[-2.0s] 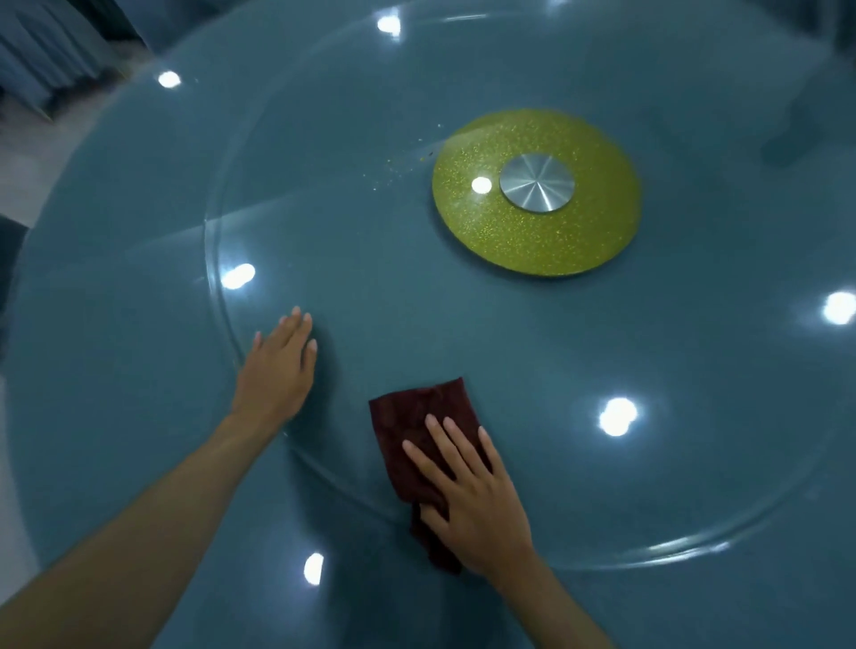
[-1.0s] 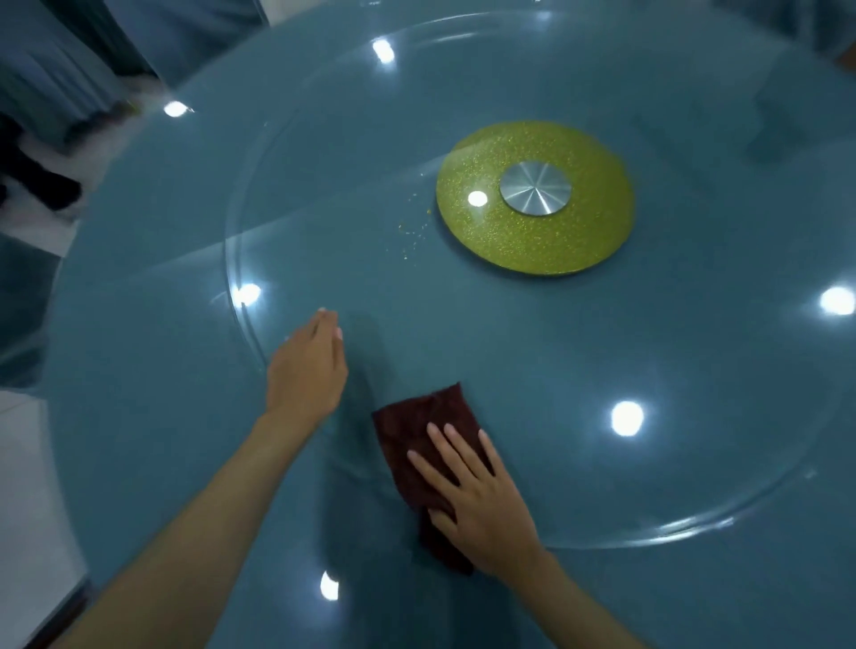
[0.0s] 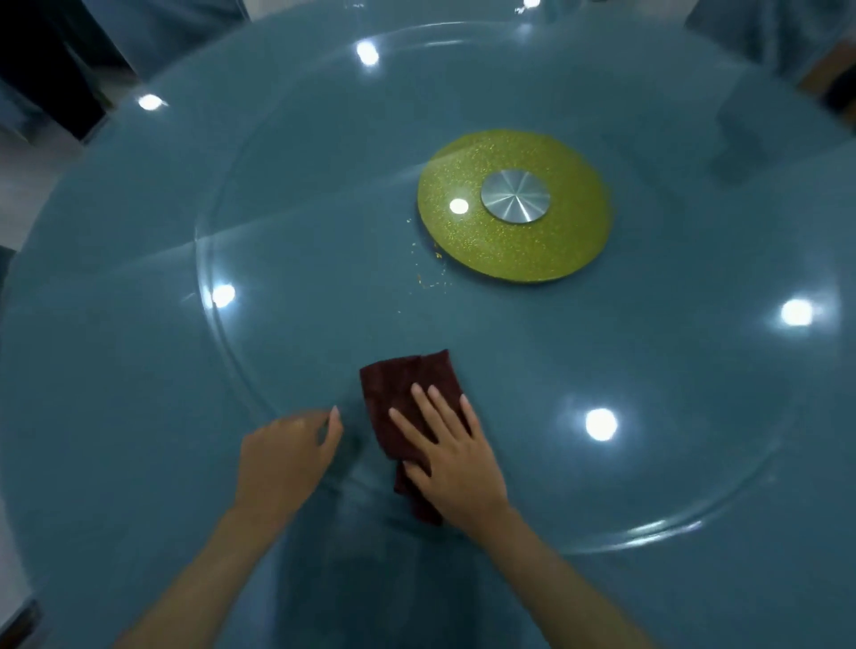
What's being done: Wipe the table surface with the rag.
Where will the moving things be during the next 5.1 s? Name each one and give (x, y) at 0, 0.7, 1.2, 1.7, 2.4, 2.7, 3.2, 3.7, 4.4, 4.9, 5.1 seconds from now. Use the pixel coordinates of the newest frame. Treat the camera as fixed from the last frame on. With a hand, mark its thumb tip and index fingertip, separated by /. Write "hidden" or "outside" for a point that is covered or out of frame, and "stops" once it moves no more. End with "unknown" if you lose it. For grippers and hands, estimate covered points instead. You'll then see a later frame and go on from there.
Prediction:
dark red rag: (415, 422) (548, 294) (427, 378) (452, 426) (443, 404) (378, 475) (541, 306) (443, 312) (485, 358) (494, 326) (426, 425)
left hand: (334, 417)/(320, 446) (309, 368)/(307, 341) (327, 394)/(325, 366) (299, 358)/(296, 338) (302, 366)/(293, 350) (299, 368)/(292, 355) (293, 350)/(287, 327) (290, 357)/(286, 333) (276, 353)/(284, 329) (316, 399)/(312, 369) (328, 413)/(328, 382)
right hand: (410, 462)/(398, 410) (525, 310)/(538, 278) (428, 412)/(416, 365) (456, 459)/(440, 411) (434, 440)/(432, 387) (386, 516)/(367, 463) (520, 324)/(533, 291) (434, 342)/(428, 303) (471, 385)/(474, 342) (476, 353)/(483, 314) (414, 461)/(414, 406)

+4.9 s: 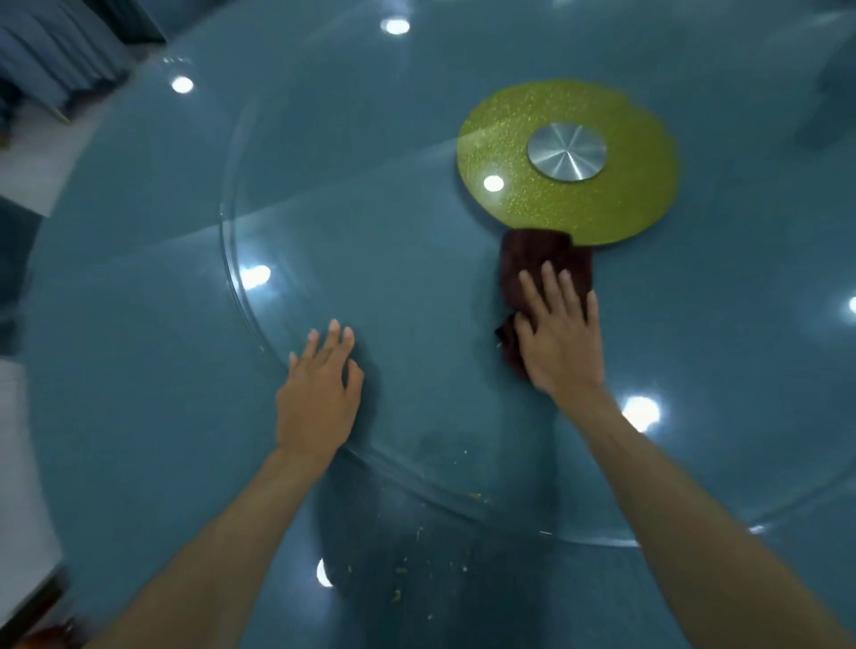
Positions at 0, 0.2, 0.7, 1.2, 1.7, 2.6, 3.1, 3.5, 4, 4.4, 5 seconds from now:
dark red rag: (543, 292) (467, 397) (567, 398) (598, 423) (511, 398) (494, 318) (476, 367) (579, 221) (527, 332) (491, 443) (557, 240)
left hand: (347, 367)/(343, 334) (360, 381)/(360, 348) (373, 391)/(376, 358) (376, 409)/(385, 364) (343, 336)/(351, 308) (359, 341)/(350, 320) (339, 304)/(331, 318) (340, 327)/(333, 301) (375, 368)/(362, 332) (366, 382)/(369, 382) (331, 333)/(324, 311)
right hand: (523, 321)/(530, 280) (453, 437)/(454, 376) (542, 429)/(554, 376) (559, 453)/(586, 401) (490, 430)/(502, 377) (476, 351)/(482, 298) (465, 402)/(464, 342) (553, 239)/(570, 203) (500, 362)/(518, 315) (460, 475)/(482, 417) (528, 259)/(548, 223)

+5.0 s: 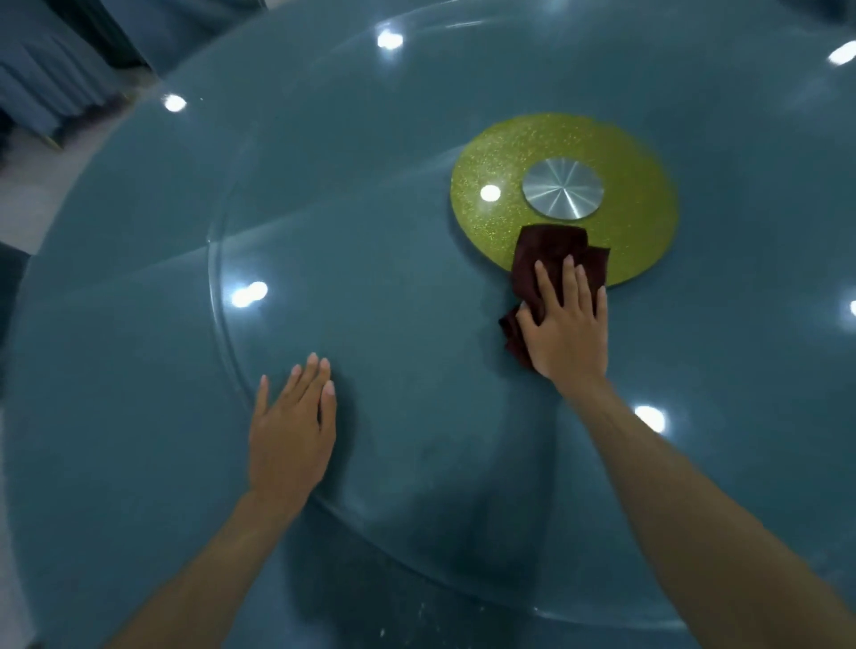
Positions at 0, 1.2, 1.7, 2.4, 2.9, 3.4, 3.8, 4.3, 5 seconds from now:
dark red rag: (555, 285) (517, 290) (523, 304) (503, 329) (510, 297) (390, 505) (487, 380) (502, 328) (542, 299)
glass turntable with yellow center: (563, 190) (559, 192) (554, 199) (552, 193) (544, 196) (545, 199) (555, 192) (556, 190) (559, 187)
left hand: (323, 392)/(316, 365) (318, 382)/(285, 351) (340, 440)/(326, 405) (284, 339)/(271, 310) (283, 359)/(280, 325) (306, 403)/(299, 378) (324, 341)/(318, 349) (347, 385)/(343, 371) (301, 327)/(310, 297)
right hand: (526, 306)/(545, 267) (494, 318)/(506, 275) (494, 330)/(512, 288) (490, 357)/(493, 308) (483, 322)/(500, 281) (373, 543)/(377, 477) (463, 406)/(478, 353) (476, 352)/(490, 306) (522, 327)/(529, 286)

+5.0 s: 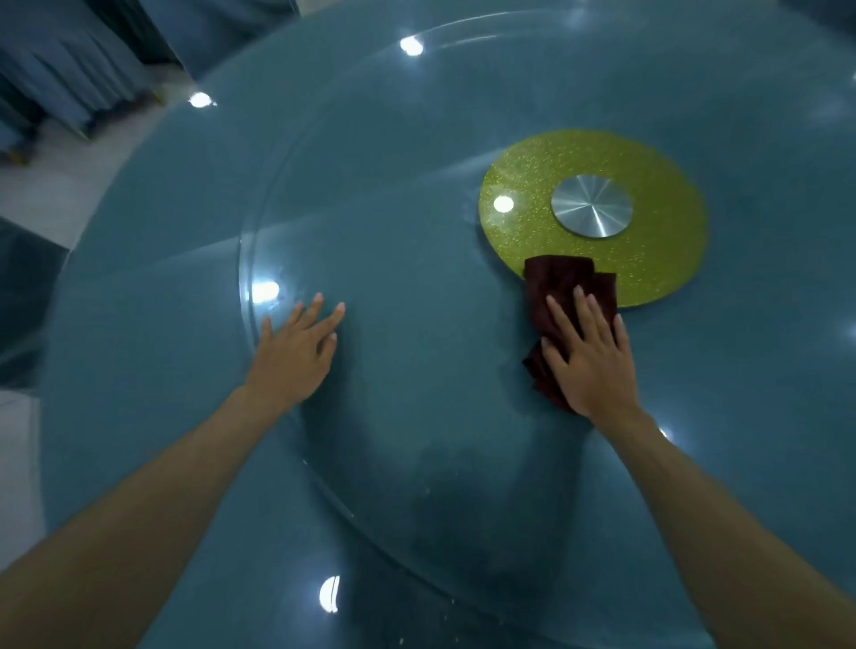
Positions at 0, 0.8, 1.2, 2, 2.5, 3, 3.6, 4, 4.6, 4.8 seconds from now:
dark red rag: (568, 318) (332, 437) (550, 324) (544, 233) (642, 212) (547, 174) (410, 373) (354, 489) outside outside
left hand: (329, 335)/(338, 305) (291, 326)/(298, 302) (389, 317)/(400, 286) (453, 313)/(438, 284) (448, 300)/(440, 282) (454, 315)/(437, 290) (335, 383)/(342, 355) (280, 535)/(292, 504) outside/(313, 595) outside/(310, 604)
right hand: (548, 345)/(556, 304) (336, 468)/(320, 422) (527, 345)/(538, 307) (523, 250)/(533, 218) (618, 220)/(633, 192) (525, 186)/(537, 158) (401, 407)/(396, 356) (357, 531)/(344, 476) outside outside

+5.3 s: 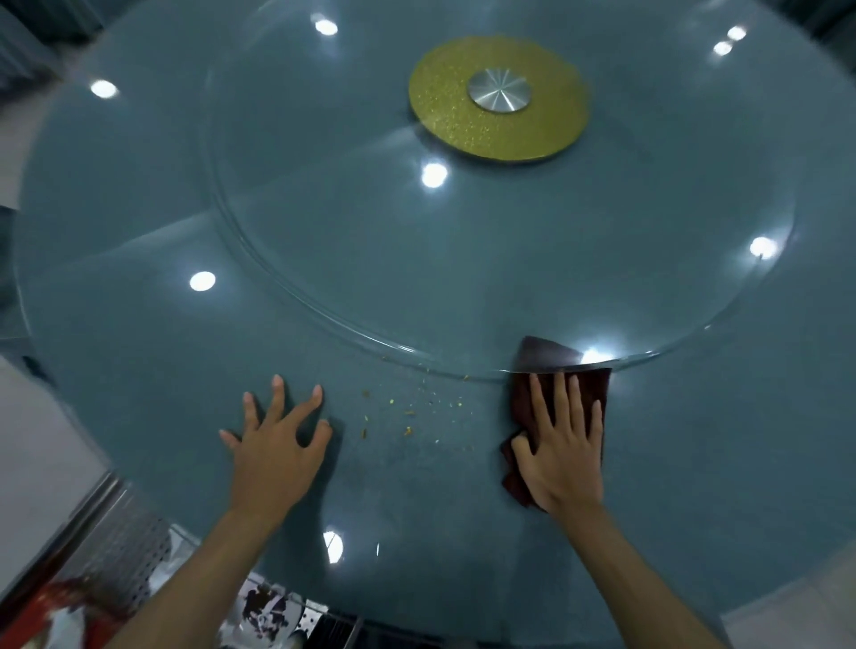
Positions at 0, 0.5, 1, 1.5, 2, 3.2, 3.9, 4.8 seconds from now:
dark red rag: (556, 412) (442, 388) (270, 481) (496, 494) (518, 470) (552, 525) (373, 518) (308, 503)
left hand: (325, 422)/(317, 390) (302, 419)/(311, 383) (183, 449)/(187, 405) (228, 436)/(239, 406) (225, 437)/(238, 407) (199, 410)/(208, 381) (192, 411)/(210, 380) (143, 435)/(177, 411)
right hand: (521, 439)/(540, 380) (412, 406)/(426, 352) (246, 523)/(239, 457) (465, 518)/(477, 455) (483, 485)/(509, 430) (521, 540)/(552, 486) (339, 542)/(356, 481) (271, 512)/(314, 457)

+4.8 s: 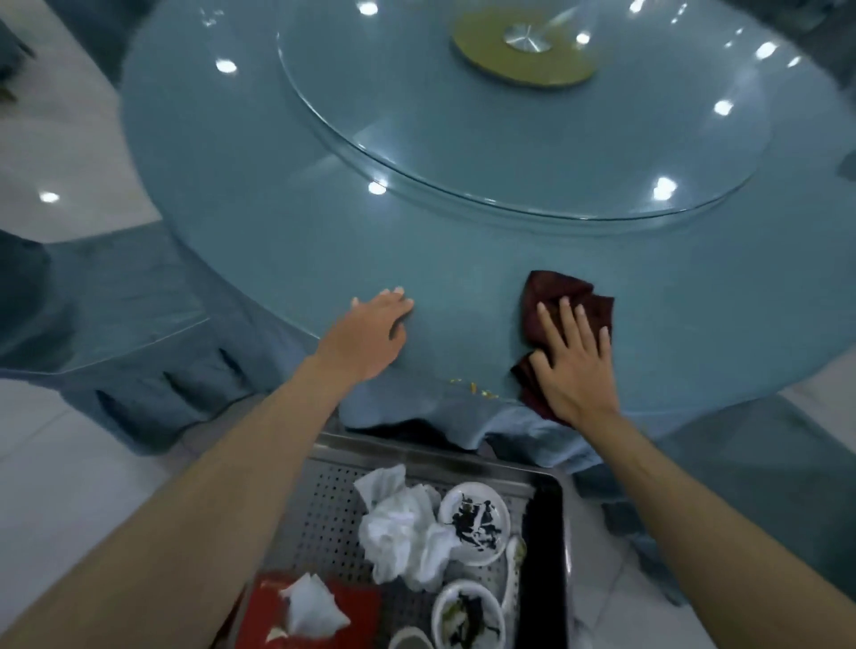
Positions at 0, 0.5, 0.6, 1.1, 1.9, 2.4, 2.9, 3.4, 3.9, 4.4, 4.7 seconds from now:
dark red rag: (564, 337) (376, 364) (415, 354) (609, 335) (276, 267) (424, 332) (331, 236) (518, 279) (439, 220) (268, 190) (357, 249)
left hand: (396, 327)/(407, 309) (307, 263)/(308, 255) (304, 266)/(307, 256) (304, 265)/(307, 255) (189, 211)/(204, 224) (210, 212)/(239, 200) (192, 198)/(238, 191) (215, 223)/(239, 207) (207, 203)/(239, 197) (191, 183)/(226, 189) (171, 183)/(192, 172)
right hand: (537, 354)/(545, 308) (370, 393)/(356, 340) (405, 379)/(397, 327) (581, 334)/(603, 302) (236, 273)/(280, 247) (391, 325)/(441, 306) (298, 233)/(337, 212) (487, 275)/(525, 258) (406, 215)/(442, 202) (242, 193)/(264, 170) (327, 252)/(362, 228)

